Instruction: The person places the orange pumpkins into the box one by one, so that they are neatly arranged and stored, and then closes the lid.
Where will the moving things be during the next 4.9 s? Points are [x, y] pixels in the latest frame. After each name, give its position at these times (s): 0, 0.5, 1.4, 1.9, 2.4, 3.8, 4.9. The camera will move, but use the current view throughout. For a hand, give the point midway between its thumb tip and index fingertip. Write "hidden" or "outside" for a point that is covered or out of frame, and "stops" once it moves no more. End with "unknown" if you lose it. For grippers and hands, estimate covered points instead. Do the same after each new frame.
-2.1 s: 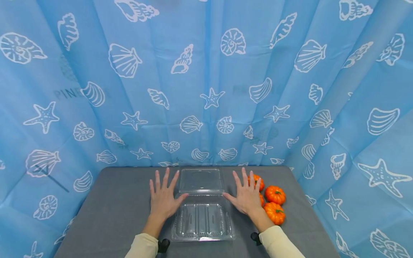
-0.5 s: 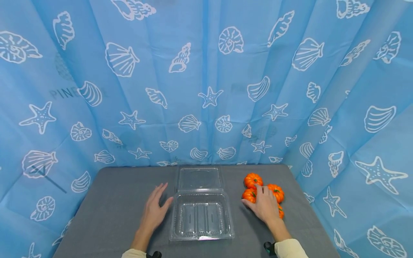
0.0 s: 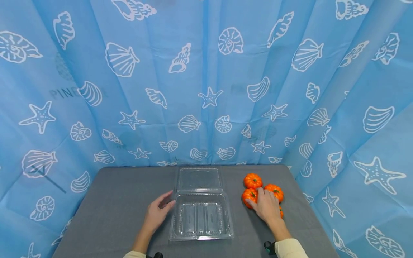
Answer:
small orange pumpkin: [250, 198] [250, 198] [249, 192] [245, 188] [240, 185] [219, 191] [198, 206]
left hand: [178, 197] [180, 202] [180, 204] stops
right hand: [257, 196] [256, 197] [255, 189] [250, 185] [242, 182] [221, 188] [203, 206]

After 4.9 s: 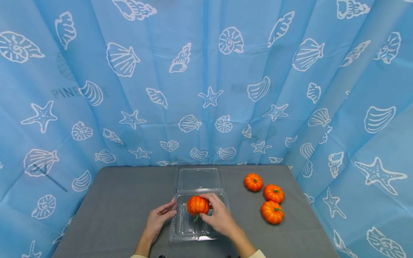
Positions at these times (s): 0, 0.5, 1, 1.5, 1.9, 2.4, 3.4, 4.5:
small orange pumpkin: [197, 206] [190, 215] [186, 220] stops
right hand: [203, 206] [195, 216] [191, 221] [190, 219] [191, 212] [194, 206] [208, 193] [229, 178]

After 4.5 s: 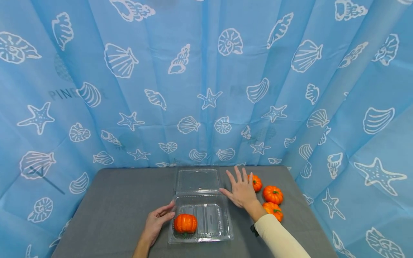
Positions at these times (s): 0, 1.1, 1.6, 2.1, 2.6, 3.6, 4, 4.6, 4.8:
small orange pumpkin: [256, 183] [256, 183] [251, 181] [250, 178] [249, 173] [238, 170] [237, 172] [230, 174] [227, 176]
right hand: [228, 180] [250, 179] [255, 180] [254, 178] [252, 172] [240, 170] [238, 171] [230, 172] [230, 169]

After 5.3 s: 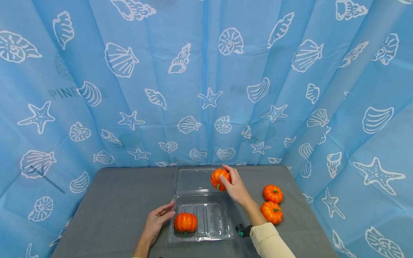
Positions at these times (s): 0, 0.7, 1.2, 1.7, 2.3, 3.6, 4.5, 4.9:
small orange pumpkin: [221, 179] [210, 185] [200, 192] [193, 198] [189, 202] [188, 205] stops
right hand: [225, 171] [212, 182] [204, 192] [198, 198] [194, 201] [194, 201] [204, 193] [210, 191]

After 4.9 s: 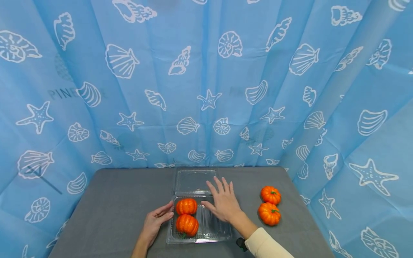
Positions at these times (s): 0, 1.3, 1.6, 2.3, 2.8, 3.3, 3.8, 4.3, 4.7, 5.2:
small orange pumpkin: [269, 214] [269, 214] [269, 214] [269, 214] [267, 212] [268, 214] [265, 210] [258, 203] [251, 196] [244, 194]
right hand: [209, 192] [235, 188] [243, 189] [261, 198] [271, 205] [272, 209] [268, 204] [261, 196] [253, 191] [245, 189]

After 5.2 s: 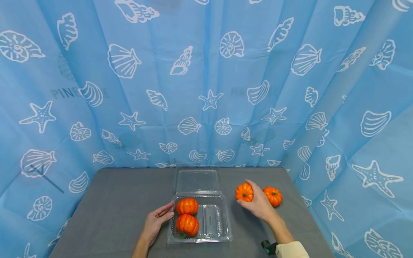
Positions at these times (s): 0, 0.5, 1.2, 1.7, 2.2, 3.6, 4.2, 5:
small orange pumpkin: [245, 193] [236, 194] [225, 198] [217, 205] [213, 214] [211, 223] stops
right hand: [246, 190] [235, 189] [227, 190] [218, 204] [214, 212] [212, 219] [216, 206] [226, 195]

